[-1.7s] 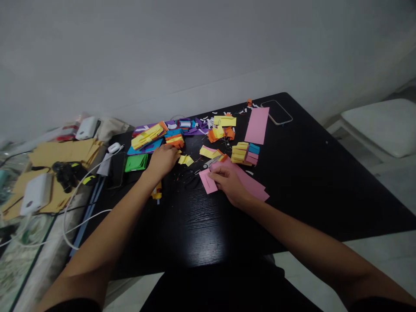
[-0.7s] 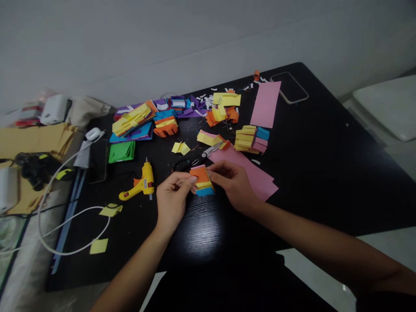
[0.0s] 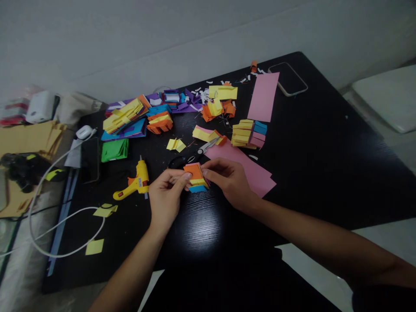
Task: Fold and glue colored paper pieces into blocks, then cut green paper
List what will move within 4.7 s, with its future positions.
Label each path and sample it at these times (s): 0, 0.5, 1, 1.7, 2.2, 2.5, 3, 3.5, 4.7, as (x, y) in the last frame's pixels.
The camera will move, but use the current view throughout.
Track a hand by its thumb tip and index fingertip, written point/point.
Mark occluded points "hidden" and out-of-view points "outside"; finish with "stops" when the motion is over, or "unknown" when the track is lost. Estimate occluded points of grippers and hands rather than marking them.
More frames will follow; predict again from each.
left hand: (191, 173)/(188, 176) (190, 173)/(188, 175) (190, 172)/(188, 175) (190, 172)/(187, 176) (189, 175)/(185, 178) (188, 181)/(185, 181) (189, 180)/(186, 174) (185, 174)/(184, 174) (186, 174)/(183, 165)
right hand: (199, 171)/(202, 171) (200, 170)/(201, 170) (199, 171)/(202, 172) (198, 172)/(200, 172) (197, 177)/(200, 173) (197, 180)/(199, 175) (195, 180)/(198, 176) (190, 192)/(192, 172) (195, 175)/(193, 168)

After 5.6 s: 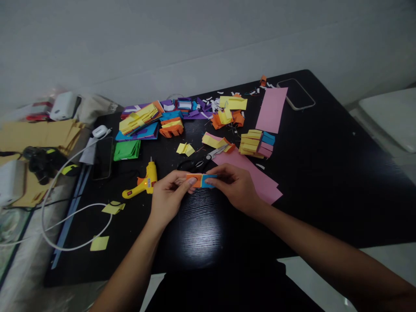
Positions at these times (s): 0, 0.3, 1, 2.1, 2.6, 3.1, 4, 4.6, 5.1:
yellow hot glue gun: (146, 182) (146, 182) (146, 182) (146, 182) (146, 182) (146, 182) (150, 179) (169, 180) (182, 184)
small pink paper piece: hidden hidden (206, 171) (201, 172) (201, 170) (201, 174) (209, 176) (209, 177) (210, 180)
left hand: (197, 179)/(195, 176) (195, 179)/(194, 177) (199, 178)/(192, 168) (204, 181)/(200, 183) (201, 182)/(188, 160) (197, 180)/(197, 176) (141, 190)/(141, 176) (174, 184)/(173, 185) (184, 187)/(182, 194)
right hand: (204, 180)/(207, 176) (203, 183)/(207, 176) (208, 177)/(211, 164) (207, 176)/(206, 171) (204, 184)/(205, 165) (205, 177)/(206, 168) (208, 176)/(220, 167) (208, 173)/(212, 165) (207, 174)/(209, 170)

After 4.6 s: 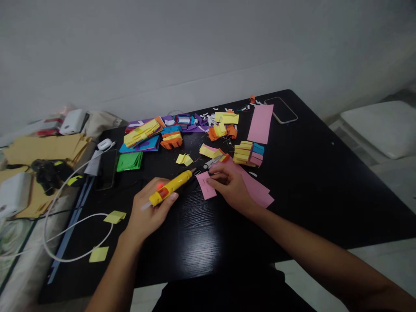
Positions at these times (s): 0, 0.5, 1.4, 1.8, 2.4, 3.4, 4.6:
yellow hot glue gun: (170, 187) (181, 190) (166, 185) (156, 178) stops
orange folded paper block: (172, 141) (172, 141) (172, 141) (172, 141) (173, 138) (191, 183) (201, 189)
left hand: (174, 191)/(174, 192) (184, 194)/(181, 201) (169, 190)/(166, 190) (148, 189)/(150, 177) (169, 147)/(167, 141) (190, 177)/(190, 182) (198, 184)/(194, 184)

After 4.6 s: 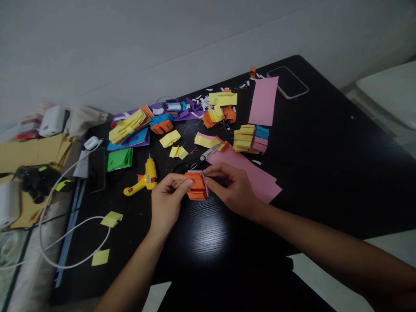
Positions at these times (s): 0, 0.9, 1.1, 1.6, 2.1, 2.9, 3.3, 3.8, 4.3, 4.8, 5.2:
orange folded paper block: (196, 186) (195, 187) (195, 188) (194, 190) (194, 187) (187, 183) (188, 182) (189, 183) (196, 184) (189, 184) (187, 188)
left hand: (193, 180)/(189, 180) (195, 179)/(189, 181) (195, 180)/(188, 182) (196, 183)/(190, 169) (189, 180)/(183, 177) (188, 180)/(183, 172) (188, 180)/(181, 170) (191, 180)/(189, 179) (199, 186)/(199, 181) (192, 180)/(192, 179) (187, 178)/(189, 177)
right hand: (203, 180)/(203, 175) (201, 182)/(201, 176) (200, 183)/(202, 178) (200, 181)/(202, 177) (194, 199)/(195, 173) (199, 183)/(199, 171) (198, 184)/(201, 169) (199, 182)/(203, 172) (199, 183)/(202, 177) (198, 182)/(201, 173) (197, 185)/(200, 177)

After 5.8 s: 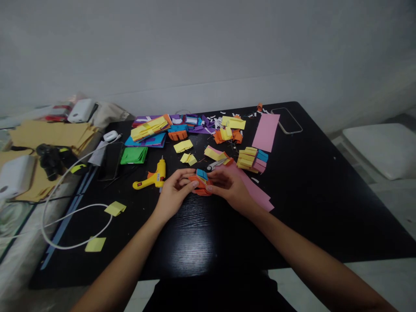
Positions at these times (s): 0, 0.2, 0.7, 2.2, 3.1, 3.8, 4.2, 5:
orange, yellow and blue folded paper block: (202, 176) (203, 179) (202, 183) (211, 187) (204, 193) (198, 194) (200, 192) (200, 187)
orange folded paper block: (200, 187) (200, 192) (205, 198) (200, 185) (205, 179) (201, 181) (202, 180) (205, 182)
left hand: (199, 182)/(195, 171) (201, 184)/(197, 181) (202, 186)/(196, 185) (201, 188)/(199, 187) (198, 186)/(195, 172) (196, 184)/(194, 177) (198, 186)/(195, 175) (152, 179)/(153, 169)

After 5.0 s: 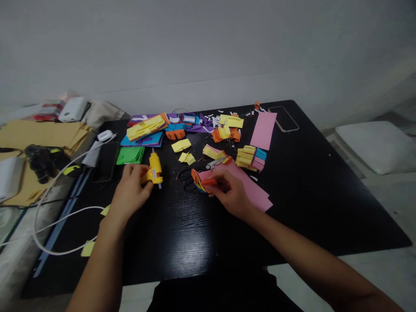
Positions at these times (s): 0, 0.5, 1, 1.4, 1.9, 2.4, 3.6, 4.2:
yellow hot glue gun: (154, 171) (180, 191) (180, 189) (178, 188) (166, 176) (162, 173) (159, 176) (159, 176)
orange, yellow and blue folded paper block: (200, 186) (203, 187) (203, 189) (203, 188) (202, 184) (199, 193) (195, 202) (198, 184)
orange folded paper block: (204, 181) (208, 180) (207, 184) (207, 182) (207, 177) (204, 183) (196, 187) (200, 197)
left hand: (150, 180)/(150, 169) (184, 197)/(184, 193) (184, 193)/(181, 196) (183, 191)/(178, 197) (169, 182)/(169, 177) (157, 184)/(158, 172) (196, 186)/(188, 193) (198, 194)/(193, 184)
right hand: (205, 186)/(208, 180) (206, 186)/(208, 179) (207, 189)/(207, 180) (207, 186)/(210, 178) (208, 185)/(213, 175) (204, 191)/(212, 175) (200, 201)/(201, 181) (205, 188)/(206, 178)

